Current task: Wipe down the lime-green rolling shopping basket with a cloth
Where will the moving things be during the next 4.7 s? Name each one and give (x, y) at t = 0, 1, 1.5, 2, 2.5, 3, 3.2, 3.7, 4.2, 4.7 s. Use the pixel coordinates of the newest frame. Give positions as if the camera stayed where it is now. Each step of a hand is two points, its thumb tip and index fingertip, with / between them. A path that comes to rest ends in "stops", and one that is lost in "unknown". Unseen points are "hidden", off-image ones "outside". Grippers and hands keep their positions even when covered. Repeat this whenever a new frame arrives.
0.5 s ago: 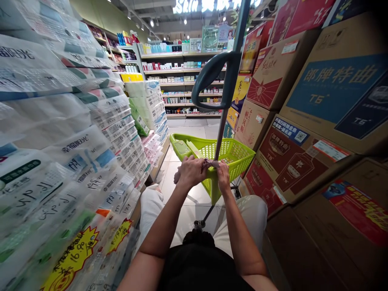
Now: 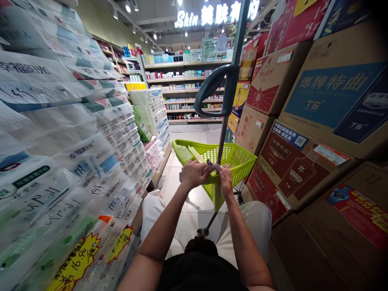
lime-green rolling shopping basket: (215, 163) (214, 164) (213, 165) (213, 165) (212, 167) (209, 164) (207, 166) (209, 165) stops
pale pink cloth: (203, 170) (201, 186) (201, 165) (194, 177) (210, 173) (210, 193) (193, 184) (197, 179) (196, 170) (203, 173)
left hand: (212, 170)/(206, 174) (208, 189)/(206, 182) (207, 163)/(202, 169) (202, 176)/(204, 171) (217, 173)/(207, 179) (217, 202)/(213, 193) (201, 182)/(197, 174) (207, 183)/(202, 173) (219, 174)/(214, 176) (213, 174)/(214, 175)
right hand: (221, 173)/(215, 172) (219, 173)/(217, 173) (217, 173)/(216, 174) (221, 173)/(219, 174) (224, 175)/(218, 173) (230, 183)/(228, 176) (221, 182)/(218, 186) (226, 181)/(225, 187) (227, 179)/(223, 181) (226, 179)/(224, 184)

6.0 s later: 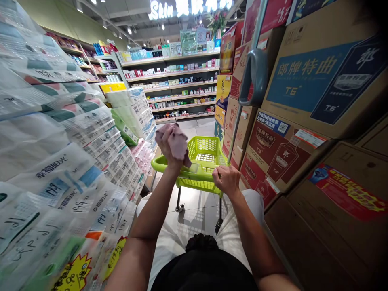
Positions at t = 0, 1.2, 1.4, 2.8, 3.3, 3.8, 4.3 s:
pale pink cloth: hidden (198, 166) (180, 160) (167, 172) (172, 163) (172, 159) (164, 169)
right hand: (216, 169)/(217, 177) (217, 165)/(218, 172) (216, 165)/(218, 172) (222, 163)/(224, 171) stops

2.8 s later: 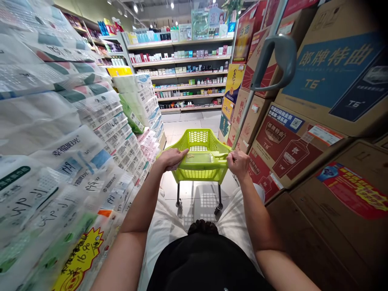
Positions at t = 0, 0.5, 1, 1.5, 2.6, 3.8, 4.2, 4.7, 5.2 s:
pale pink cloth: (174, 160) (180, 152) (179, 148) (171, 157) (173, 150) (190, 154) (186, 170) (186, 159) (179, 163)
left hand: (188, 149)/(181, 162) (186, 153)/(180, 157) (177, 153)/(175, 152) (184, 151)/(181, 157) (171, 159)/(173, 156) (194, 160)/(189, 158) (197, 159)/(184, 166) (187, 160)/(184, 165) (189, 158)/(182, 165)
right hand: (229, 155)/(231, 163) (230, 155)/(231, 163) (227, 155)/(228, 163) (228, 156)/(229, 163) (226, 156)/(228, 164) (222, 143)/(223, 148) stops

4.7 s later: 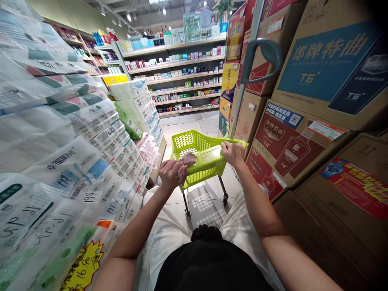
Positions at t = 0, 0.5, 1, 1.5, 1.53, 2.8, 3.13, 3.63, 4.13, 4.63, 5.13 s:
pale pink cloth: (184, 164) (177, 168) (179, 170) (181, 161) (181, 161) (193, 181) (178, 163) (179, 164) (185, 167) (178, 176) (172, 166)
left hand: (185, 166)/(182, 170) (186, 163)/(181, 171) (185, 166)/(185, 168) (176, 157)/(177, 159) (176, 157)/(178, 160) (182, 163)/(183, 166) (182, 157)/(170, 157) (181, 164)/(170, 156) (185, 170)/(174, 167) (178, 178)/(183, 175) (178, 172)/(173, 162)
right hand: (223, 144)/(224, 151) (223, 145)/(223, 152) (225, 144)/(225, 151) (224, 144)/(224, 151) (225, 144)/(224, 151) (215, 149)/(214, 155) stops

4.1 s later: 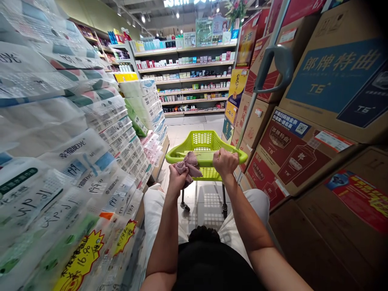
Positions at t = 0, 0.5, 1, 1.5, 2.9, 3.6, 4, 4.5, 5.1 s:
lime-green rolling shopping basket: (204, 155) (203, 156) (203, 155) (202, 155) (202, 156) (202, 156) (197, 157) (192, 156) (191, 155)
pale pink cloth: (189, 166) (182, 174) (177, 163) (172, 166) (170, 167) (165, 167) (178, 168) (172, 167) (180, 166)
left hand: (188, 168)/(179, 165) (182, 176)/(187, 174) (182, 170)/(177, 160) (182, 161)/(173, 164) (176, 167)/(169, 163) (170, 166)/(162, 164) (186, 170)/(179, 166) (178, 167)/(172, 165) (183, 165)/(179, 162)
right hand: (219, 151)/(219, 156) (219, 152)/(219, 156) (219, 152)/(219, 156) (217, 152)/(217, 156) (217, 152)/(217, 157) (223, 153)/(226, 160) (213, 155)/(217, 162) (204, 158)/(207, 164) (204, 158)/(206, 164)

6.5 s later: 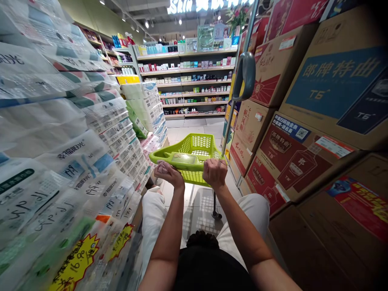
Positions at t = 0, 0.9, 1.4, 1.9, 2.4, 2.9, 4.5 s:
lime-green rolling shopping basket: (192, 158) (190, 160) (190, 159) (190, 159) (190, 159) (197, 160) (214, 163)
pale pink cloth: (164, 169) (189, 175) (179, 168) (188, 166) (185, 164) (175, 164) (188, 168)
left hand: (165, 165)/(162, 166) (192, 173)/(188, 171) (186, 166)/(181, 163) (196, 166)/(193, 162) (191, 163)/(187, 161) (181, 164)/(178, 162) (192, 166)/(190, 166)
right hand: (205, 163)/(206, 169) (219, 165)/(207, 164) (221, 169)/(205, 162) (229, 167)/(210, 161) (230, 167)/(211, 164) (231, 158)/(224, 163) (213, 169)/(218, 174)

